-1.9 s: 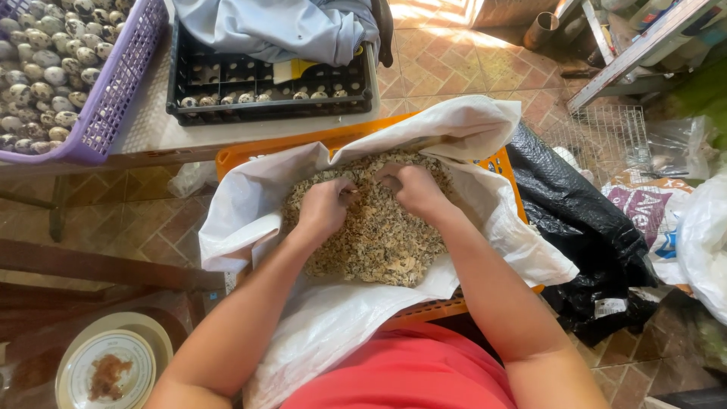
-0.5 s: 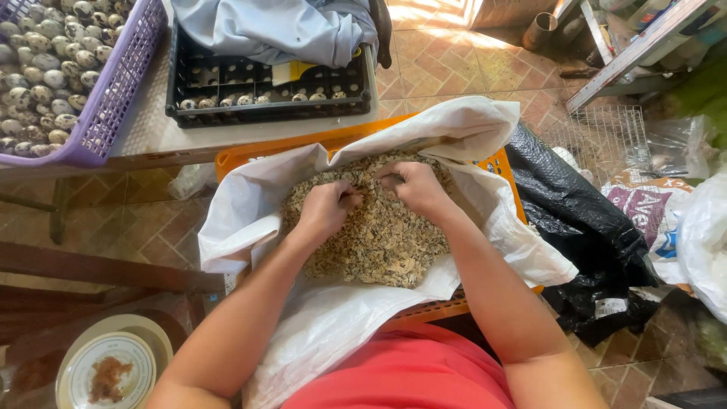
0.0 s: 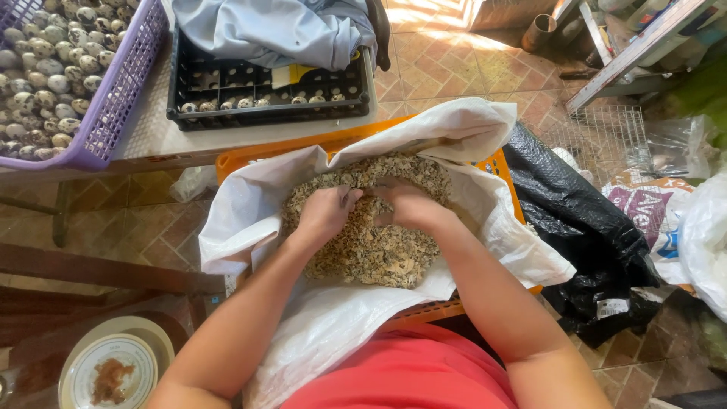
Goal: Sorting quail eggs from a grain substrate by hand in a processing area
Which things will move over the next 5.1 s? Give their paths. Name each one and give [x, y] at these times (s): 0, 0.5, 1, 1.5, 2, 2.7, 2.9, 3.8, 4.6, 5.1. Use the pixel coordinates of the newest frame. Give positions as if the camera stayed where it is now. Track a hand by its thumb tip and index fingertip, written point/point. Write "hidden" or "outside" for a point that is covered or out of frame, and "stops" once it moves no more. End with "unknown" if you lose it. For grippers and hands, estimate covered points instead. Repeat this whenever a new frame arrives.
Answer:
left hand: [355, 192]/[349, 198] [352, 206]/[357, 202] [359, 196]/[352, 194] [341, 217]/[353, 203] [350, 195]/[346, 186] [346, 206]/[347, 184] [362, 220]/[352, 182] [343, 200]/[341, 187] [363, 208]/[350, 189] [348, 223]/[358, 200]
right hand: [373, 224]/[371, 193] [380, 184]/[375, 178] [378, 191]/[371, 174] [378, 213]/[368, 194] [373, 181]/[375, 174] [368, 178]/[373, 191] [364, 211]/[365, 177] [384, 187]/[376, 171] [369, 195]/[373, 174] [394, 210]/[370, 195]

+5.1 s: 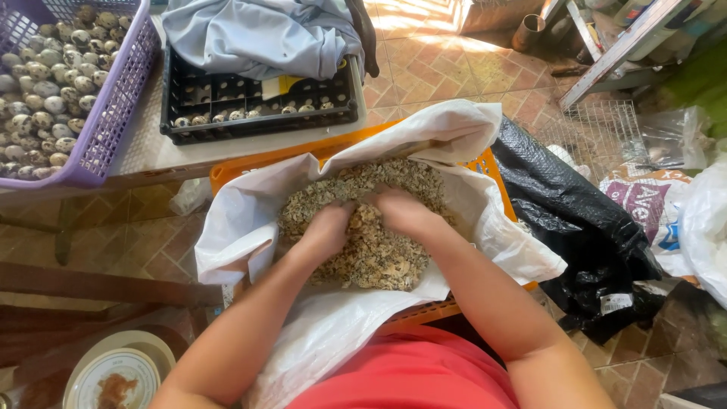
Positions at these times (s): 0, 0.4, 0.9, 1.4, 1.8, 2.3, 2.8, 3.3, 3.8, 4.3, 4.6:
left hand: [343, 228]/[353, 205] [338, 215]/[337, 188] [331, 208]/[341, 185] [348, 198]/[335, 187] [357, 219]/[342, 189] [314, 212]/[314, 203] [336, 239]/[334, 213] [341, 234]/[339, 221] [325, 223]/[331, 221] [357, 221]/[353, 183] [333, 193]/[333, 201]
right hand: [387, 213]/[364, 200] [372, 194]/[372, 181] [399, 193]/[366, 170] [366, 185]/[378, 191] [365, 187]/[381, 165] [403, 191]/[393, 179] [404, 214]/[401, 191] [380, 219]/[389, 203] [388, 213]/[385, 183] [365, 216]/[358, 184] [367, 212]/[361, 190]

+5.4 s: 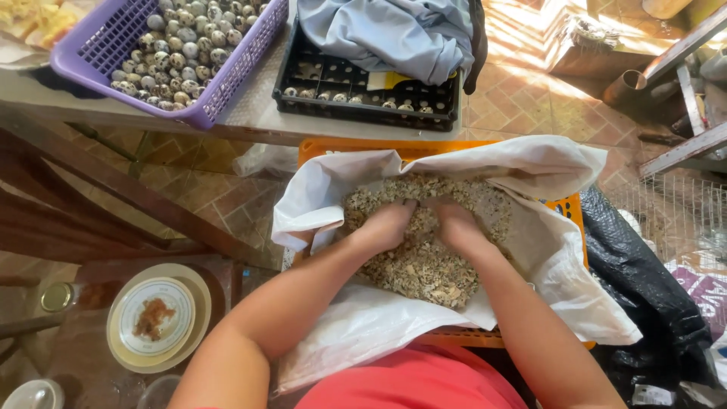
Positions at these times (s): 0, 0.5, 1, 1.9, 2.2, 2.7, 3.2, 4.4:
left hand: [402, 223]/[411, 204] [404, 210]/[403, 195] [405, 209]/[411, 200] [406, 231]/[421, 194] [401, 208]/[408, 179] [396, 205]/[425, 185] [416, 255]/[422, 194] [406, 211]/[394, 221]
right hand: [431, 231]/[428, 199] [438, 187]/[456, 195] [447, 194]/[442, 189] [435, 232]/[432, 198] [445, 212]/[445, 178] [467, 223]/[430, 195] [431, 253]/[440, 193] [452, 201]/[459, 211]

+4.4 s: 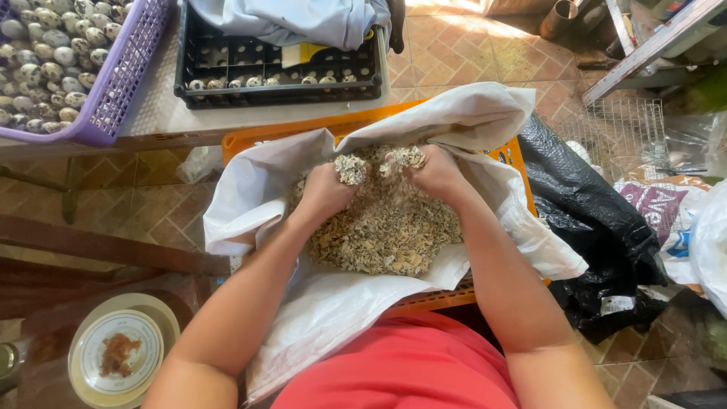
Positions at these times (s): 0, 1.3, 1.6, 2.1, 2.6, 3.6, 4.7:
left hand: [357, 188]/[347, 200] [370, 213]/[363, 188] [324, 205]/[322, 205] [336, 248]/[332, 248] [351, 254]/[344, 252] [330, 197]/[331, 179] [352, 194]/[355, 173]
right hand: [399, 169]/[409, 177] [387, 189]/[390, 177] [455, 187]/[453, 187] [434, 218]/[437, 215] [428, 221]/[420, 210] [426, 171]/[418, 150] [408, 156]/[422, 148]

